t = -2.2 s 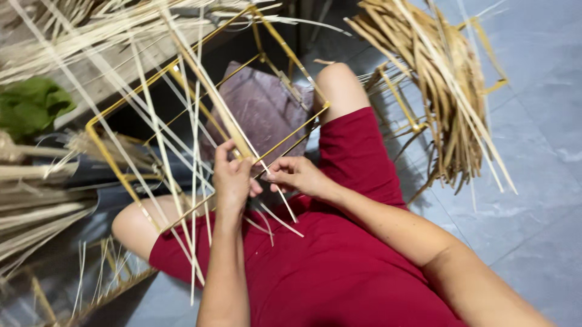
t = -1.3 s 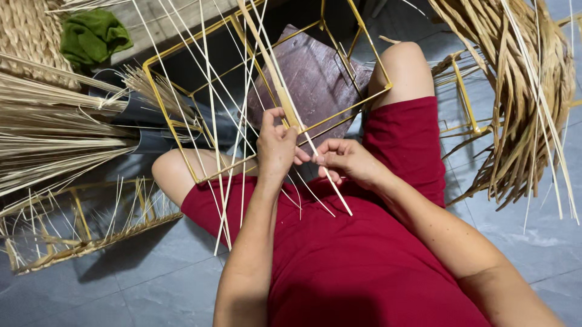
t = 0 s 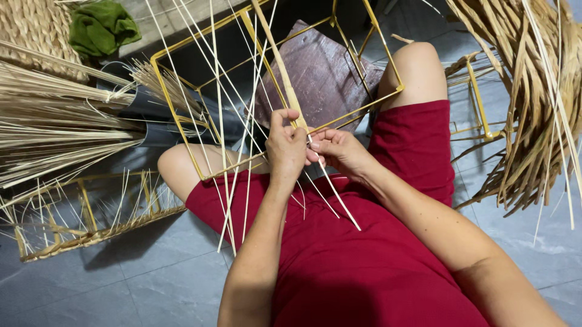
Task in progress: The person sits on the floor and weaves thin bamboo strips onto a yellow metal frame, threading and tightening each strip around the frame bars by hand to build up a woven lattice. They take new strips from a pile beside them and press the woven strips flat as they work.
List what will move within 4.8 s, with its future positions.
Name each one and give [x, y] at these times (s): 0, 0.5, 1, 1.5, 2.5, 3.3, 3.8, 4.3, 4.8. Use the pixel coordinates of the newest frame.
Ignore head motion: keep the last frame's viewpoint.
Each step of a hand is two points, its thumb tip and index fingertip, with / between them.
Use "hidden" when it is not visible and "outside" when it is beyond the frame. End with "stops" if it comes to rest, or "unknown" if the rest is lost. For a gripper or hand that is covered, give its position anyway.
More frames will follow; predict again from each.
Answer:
flat tan fibre strip: [282, 68] [280, 67] [278, 68] [278, 69] [279, 64] [330, 133] [302, 67] [307, 89] [338, 125]
thin bamboo strip: [293, 104] [292, 101] [290, 98] [301, 92] [300, 91] [294, 94] [286, 95] [292, 93] [287, 92]
left hand: [299, 128]/[295, 114] [299, 129]/[296, 103] [299, 128]/[295, 102] [300, 127]/[295, 106] [303, 126]/[298, 100] [306, 122]/[309, 124] [313, 123]/[307, 125] [312, 119]/[312, 127] [304, 117]/[303, 120]
right hand: [315, 142]/[311, 143] [319, 131]/[308, 129] [303, 113]/[290, 105] [305, 114]/[298, 100] [301, 124]/[298, 111] [338, 134]/[344, 139] [373, 80]/[348, 100] [329, 131]/[322, 113] [354, 121]/[347, 133]

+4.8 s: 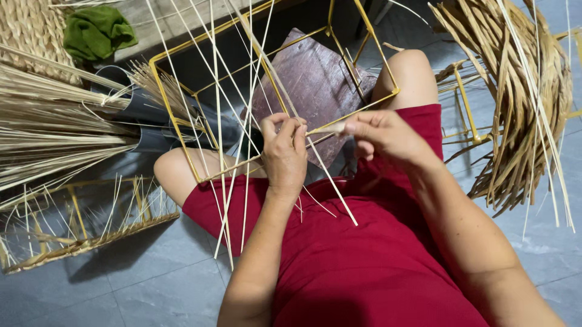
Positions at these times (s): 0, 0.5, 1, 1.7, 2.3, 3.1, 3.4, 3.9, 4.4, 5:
flat tan fibre strip: [335, 128] [333, 74] [290, 42] [289, 43] [296, 61] [297, 69] [293, 75] [291, 79] [315, 129] [323, 129]
thin bamboo strip: [286, 95] [276, 90] [277, 84] [276, 85] [289, 90] [292, 93] [292, 94] [292, 96] [290, 92] [298, 90]
thin bamboo strip: hidden hidden [524, 70] [568, 58] [454, 71] [307, 89] [300, 103] [310, 100] [309, 92] [303, 92]
left hand: [303, 120]/[301, 123] [311, 125]/[312, 129] [308, 124]/[308, 132] [307, 125]/[307, 129] [310, 120]/[307, 122] [313, 121]/[306, 119] [311, 119]/[301, 116] [309, 123]/[306, 115] [308, 122]/[316, 120] [310, 113]/[315, 121]
right hand: [350, 125]/[344, 136] [368, 60]/[345, 61] [541, 110]/[554, 112] [557, 117]/[558, 118] [471, 1]/[461, 9] [334, 134]/[336, 142] [333, 144]/[335, 152] [334, 156]/[333, 165] [308, 132]/[296, 116] [329, 119]/[330, 123]

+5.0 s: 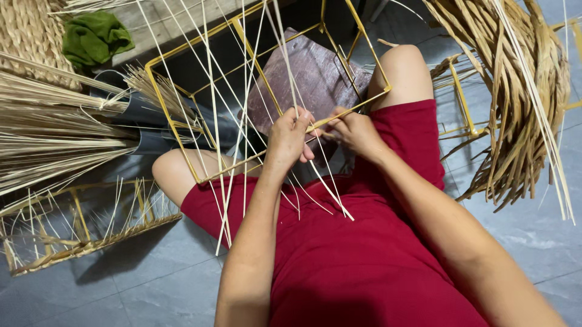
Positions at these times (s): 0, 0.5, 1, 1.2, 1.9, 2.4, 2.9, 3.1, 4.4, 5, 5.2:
flat tan fibre strip: [320, 127] [338, 121] [314, 89] [315, 104] [362, 106] [307, 56] [306, 60] [305, 59] [298, 64] [308, 69] [307, 68]
thin bamboo strip: [293, 89] [286, 90] [293, 92] [296, 89] [286, 88] [272, 85] [271, 87] [271, 88] [271, 91] [277, 96] [277, 96]
thin bamboo strip: [298, 91] [280, 94] [286, 92] [286, 89] [297, 88] [291, 85] [289, 83] [288, 83] [297, 87] stops
thin bamboo strip: hidden hidden hidden hidden hidden hidden [515, 54] [519, 39] [333, 45] [318, 95] [312, 99]
left hand: [306, 112]/[311, 120] [315, 131]/[309, 123] [314, 120]/[312, 125] [313, 118]/[312, 127] [319, 128]/[313, 111] [315, 119]/[315, 125] [312, 117]/[313, 125] [312, 118]/[313, 125] [315, 114]/[316, 119] stops
right hand: [326, 118]/[327, 121] [338, 117]/[335, 131] [337, 131]/[331, 111] [332, 126]/[325, 119] [352, 93]/[336, 100] [511, 71]/[518, 67] [518, 101]/[529, 103] [529, 97]/[533, 100] [333, 32]/[336, 34] [341, 129]/[341, 137] [335, 143]/[333, 153]

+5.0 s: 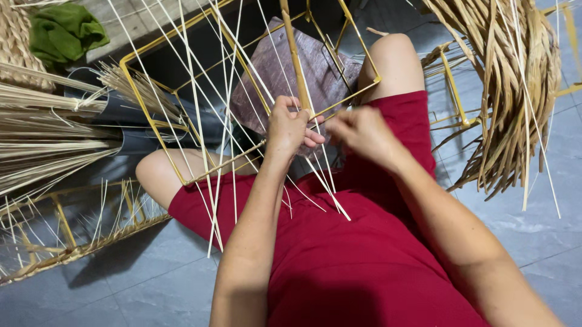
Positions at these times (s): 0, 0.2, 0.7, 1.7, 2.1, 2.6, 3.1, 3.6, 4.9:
flat tan fibre strip: [295, 59] [294, 59] [286, 60] [329, 116] [354, 123] [315, 91] [326, 116] [358, 116] [305, 53]
thin bamboo strip: [306, 86] [300, 90] [301, 85] [294, 82] [290, 81] [294, 81] [295, 82] [298, 79] [291, 78]
left hand: [305, 110]/[299, 103] [305, 110]/[297, 102] [301, 111]/[297, 104] [303, 105]/[310, 110] [315, 114]/[308, 108] [312, 106]/[310, 114] [307, 104]/[311, 112] [312, 112]/[298, 84] [312, 105]/[312, 108]
right hand: [330, 121]/[331, 129] [325, 136]/[324, 146] [325, 147]/[325, 156] [334, 116]/[338, 125] [335, 98]/[324, 110] [330, 126]/[322, 98] [330, 113]/[326, 116] [338, 92]/[326, 102] [519, 92]/[525, 93]

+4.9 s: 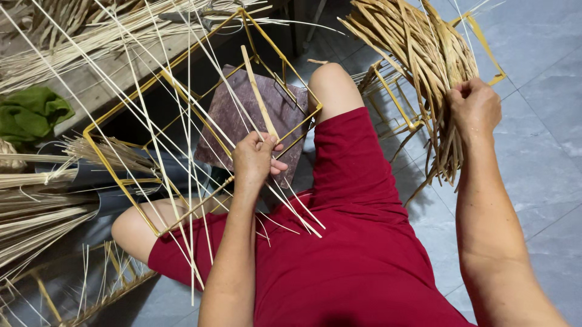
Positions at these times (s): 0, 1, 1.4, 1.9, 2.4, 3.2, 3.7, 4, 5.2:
flat tan fibre strip: [257, 93] [257, 92] [257, 92] [261, 90] [251, 90] [253, 95] [257, 99] [256, 96] [256, 114]
thin bamboo strip: [435, 59] [433, 48] [438, 48] [404, 34] [265, 90] [272, 123] [276, 128] [275, 126] [266, 114]
left hand: [273, 136]/[274, 138] [273, 135]/[276, 138] [274, 136]/[276, 137] [275, 132]/[277, 134] [274, 134]/[273, 135] [273, 136]/[265, 131] [275, 136]/[267, 127] [274, 137]/[265, 128] [271, 138]/[267, 122]
right hand: [454, 91]/[460, 91] [446, 85]/[451, 87] [455, 79]/[456, 78] [456, 10]/[452, 13] [262, 82]/[266, 82] [298, 165]/[302, 172] [305, 167]/[307, 173] [303, 168]/[308, 175] [278, 142]/[268, 123]

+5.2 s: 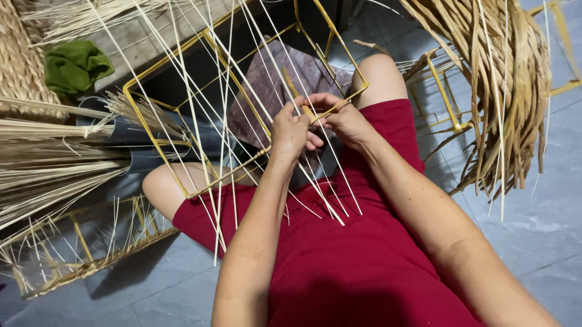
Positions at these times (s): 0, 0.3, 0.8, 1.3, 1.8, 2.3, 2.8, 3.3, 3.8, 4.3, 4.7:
flat tan fibre strip: [293, 88] [312, 116] [335, 115] [312, 68] [332, 108] [341, 94] [319, 79] [316, 69] [316, 67] [313, 63] [313, 62]
thin bamboo strip: [303, 89] [302, 87] [292, 84] [292, 87] [297, 84] [301, 86] stops
thin bamboo strip: [494, 91] [494, 91] [494, 91] [494, 91] [494, 91] [494, 91] [494, 91] [498, 63] outside hidden hidden
left hand: [305, 116]/[302, 98] [307, 116]/[304, 97] [312, 108]/[313, 109] [320, 108]/[313, 111] [316, 107]/[317, 110] [318, 114]/[304, 89] [323, 105]/[325, 109] [321, 105]/[323, 108] [322, 100]/[323, 104] [322, 100]/[321, 102] [321, 98]/[318, 100]
right hand: [312, 121]/[304, 99] [304, 121]/[294, 103] [343, 113]/[344, 122] [352, 85]/[339, 104] [333, 110]/[328, 109] [341, 92]/[337, 102] [420, 71]/[412, 66] [506, 92]/[515, 96] outside outside outside

